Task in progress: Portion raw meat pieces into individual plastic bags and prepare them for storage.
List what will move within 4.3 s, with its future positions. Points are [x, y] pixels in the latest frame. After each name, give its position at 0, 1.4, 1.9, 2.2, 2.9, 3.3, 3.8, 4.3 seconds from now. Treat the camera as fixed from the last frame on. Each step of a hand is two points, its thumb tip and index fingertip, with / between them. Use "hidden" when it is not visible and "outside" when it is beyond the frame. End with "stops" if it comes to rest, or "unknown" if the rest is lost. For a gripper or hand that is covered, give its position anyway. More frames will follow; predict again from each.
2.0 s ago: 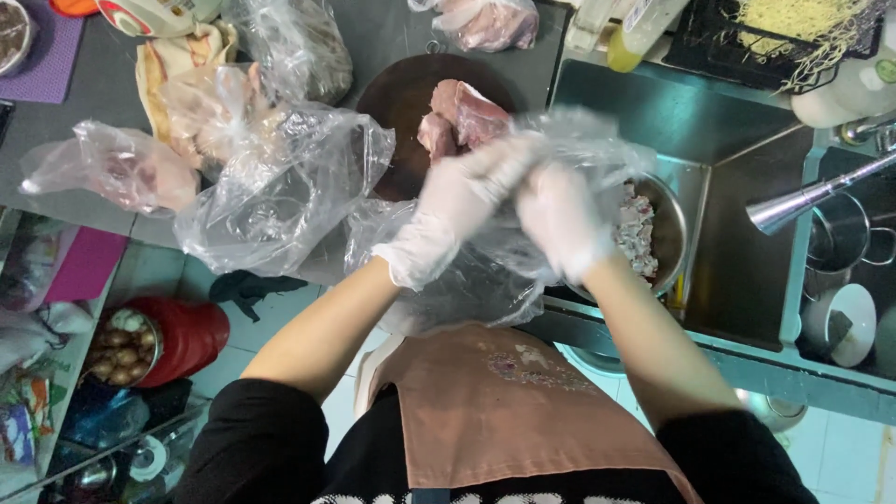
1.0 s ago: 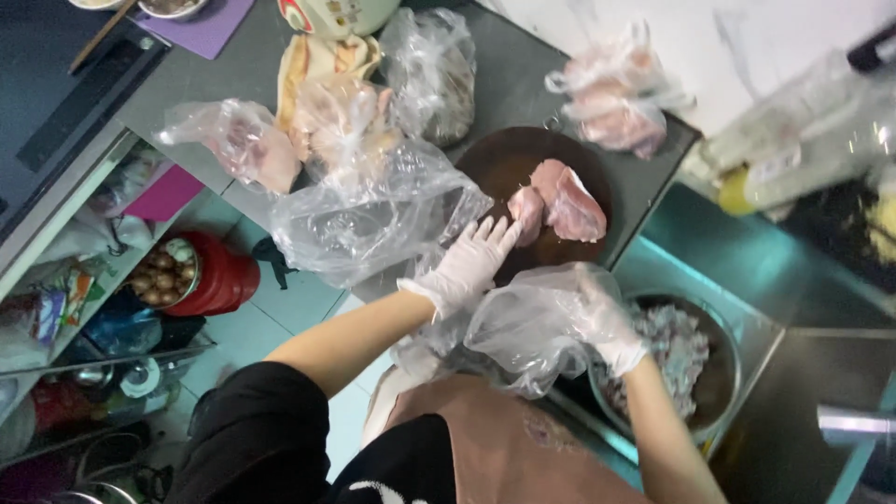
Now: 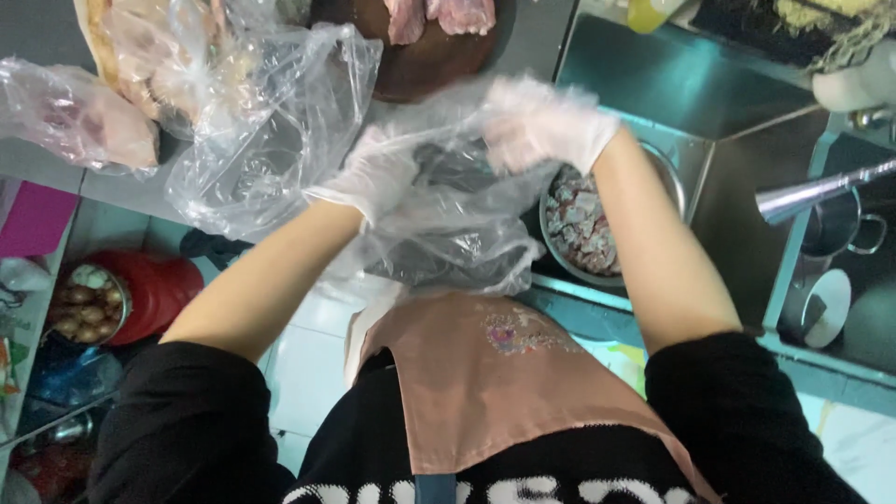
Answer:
small square meat piece: hidden hidden hidden hidden [504, 235] [469, 247] [463, 231] [484, 218]
pink meat chunk: hidden hidden hidden hidden hidden [627, 184] [504, 136] [480, 124]
left hand: [401, 178]/[400, 169] [437, 190]/[431, 181] [471, 218]/[481, 174] [535, 243]/[550, 228] [518, 245]/[508, 225] [483, 256]/[477, 245] [457, 247]/[462, 217] [474, 239]/[473, 226]
right hand: [508, 149]/[467, 110] [646, 218]/[646, 212] [615, 223]/[586, 196] [610, 207]/[623, 193] [638, 192]/[640, 184] [616, 185]/[621, 179] [510, 160]/[497, 112] [694, 119]/[700, 119]

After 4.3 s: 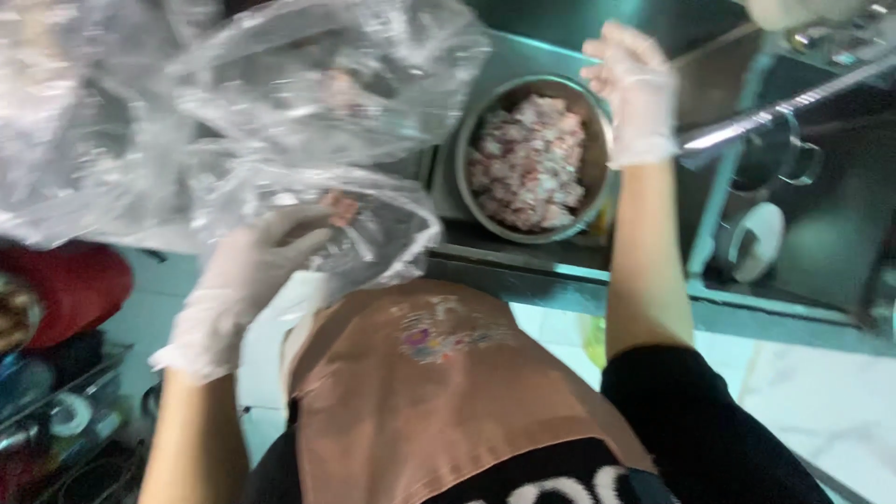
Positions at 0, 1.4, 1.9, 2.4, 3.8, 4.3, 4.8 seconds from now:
left hand: [327, 234]/[332, 216] [361, 222]/[365, 200] [377, 190]/[406, 194] [361, 199]/[399, 198] [264, 150]/[396, 171] [373, 245]/[419, 189] [275, 154]/[399, 168]
right hand: [597, 57]/[605, 56] [487, 180]/[487, 170] [563, 130]/[533, 140] [550, 164]/[540, 162] [531, 186]/[523, 180] [559, 126]/[554, 121] [561, 162]/[574, 149]

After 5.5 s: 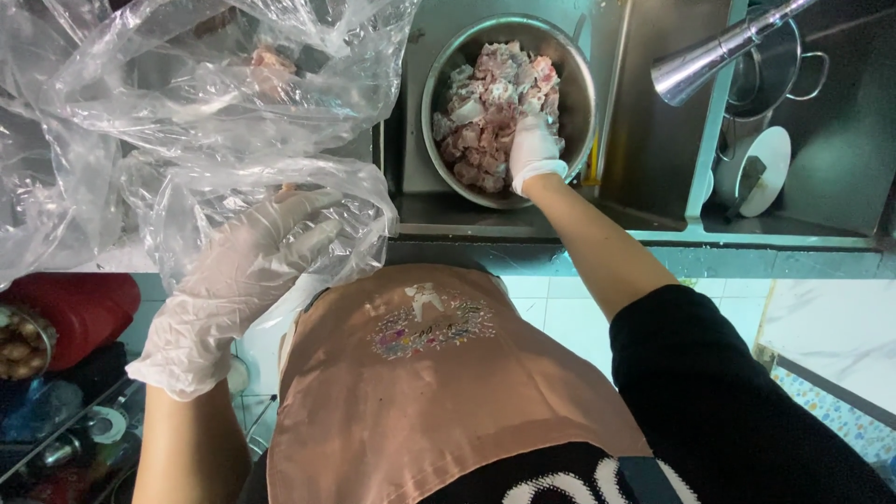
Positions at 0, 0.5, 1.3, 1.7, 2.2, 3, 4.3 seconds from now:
left hand: [167, 179]/[313, 174] [167, 179]/[304, 175] [111, 216]/[121, 165] [124, 162]/[20, 94] [43, 148]/[27, 121] [338, 199]/[349, 169] [446, 81]/[442, 89]
right hand: [525, 158]/[530, 149] [486, 168]/[470, 168] [214, 194]/[184, 138] [444, 105]/[424, 92] [482, 151]/[475, 133] [483, 108]/[494, 64] [490, 132]/[483, 109]

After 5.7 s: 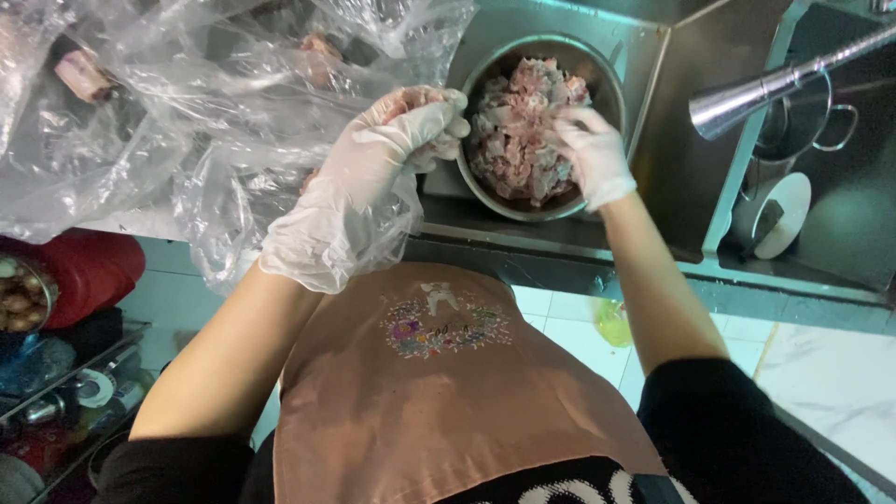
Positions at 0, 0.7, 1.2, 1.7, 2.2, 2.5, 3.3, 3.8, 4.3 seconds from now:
pink meat chunk: [417, 104] [415, 107] [179, 155] [105, 126] [117, 104] stops
pink meat chunk: hidden [556, 162] [485, 124] [316, 57] [347, 72] stops
long red meat piece: hidden hidden hidden hidden hidden [566, 171] [574, 176] [552, 122] [345, 166]
left hand: [452, 111]/[460, 104] [445, 116]/[454, 112] [227, 170]/[232, 145] [88, 109]/[78, 103] [99, 122]/[112, 97] [209, 124]/[214, 90] [335, 185]/[347, 156] [474, 226]/[469, 94] [329, 165]/[361, 125]
right hand: [554, 126]/[553, 114] [547, 175]/[539, 165] [499, 115]/[489, 83] [303, 48]/[260, 4] [569, 170]/[577, 173] [561, 191]/[572, 160] [595, 177]/[606, 180] [586, 124]/[606, 133] [521, 91]/[513, 113]

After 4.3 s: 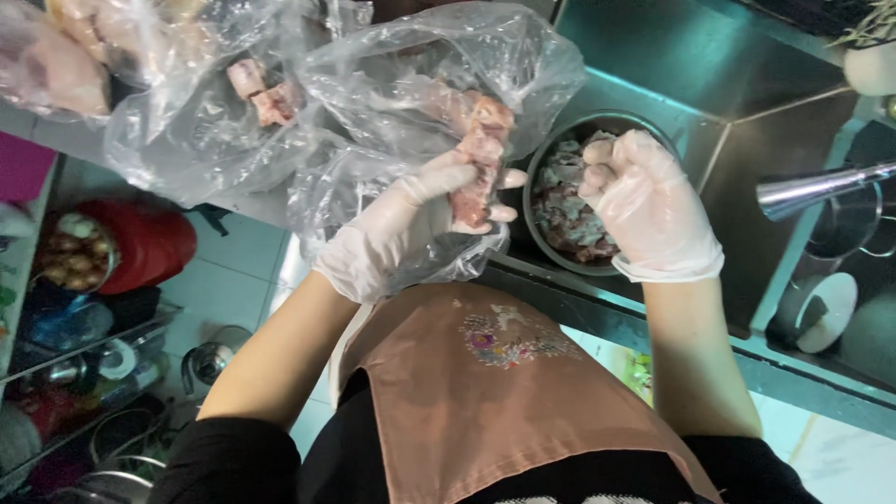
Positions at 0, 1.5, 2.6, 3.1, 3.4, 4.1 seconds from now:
long red meat piece: [476, 179] [387, 212] stops
pale pink meat chunk: hidden hidden [510, 127] [537, 142] [535, 145] [480, 55]
left hand: [481, 173]/[500, 149] [411, 201]/[403, 181] [421, 225]/[452, 206] [387, 218]/[394, 200] [381, 198]/[389, 186] [406, 191]/[407, 182]
right hand: [633, 144]/[624, 161] [609, 211]/[620, 211] [515, 131]/[511, 134] [536, 146]/[532, 148] [529, 130]/[524, 151] [478, 60]/[476, 52]

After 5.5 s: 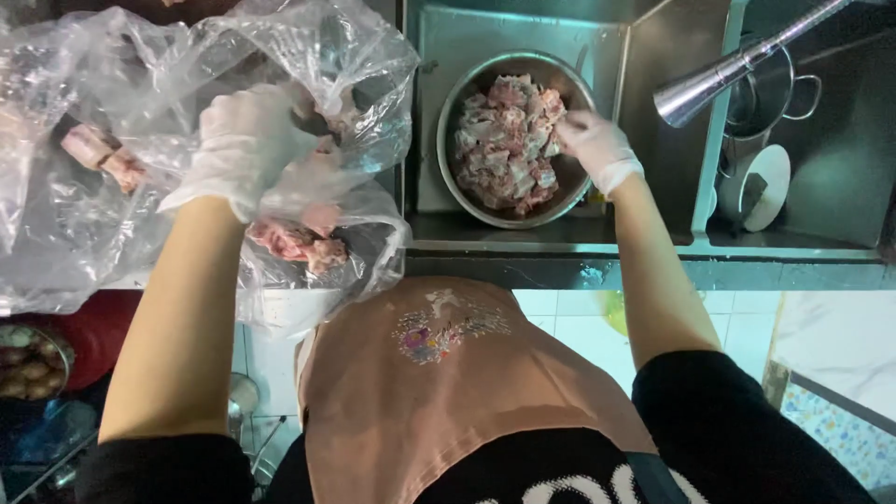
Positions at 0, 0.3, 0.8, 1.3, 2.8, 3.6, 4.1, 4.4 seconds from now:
clear plastic bag: [294, 91] [307, 100] [284, 121] stops
reddish meat chunk: hidden hidden [537, 178] [548, 153] [506, 85] hidden hidden hidden
left hand: [303, 141]/[281, 113] [320, 160]/[294, 63] [356, 163]/[345, 113] [324, 179]/[322, 141] [324, 172]/[320, 148] [316, 176]/[320, 145] [320, 179]/[326, 160] [300, 189]/[306, 167]
right hand: [549, 125]/[551, 124] [529, 185]/[549, 172] [527, 179]/[548, 161] [558, 155]/[556, 146] [525, 117]/[529, 84] [532, 184]/[540, 178] [513, 185]/[495, 172] [526, 172]/[521, 157]

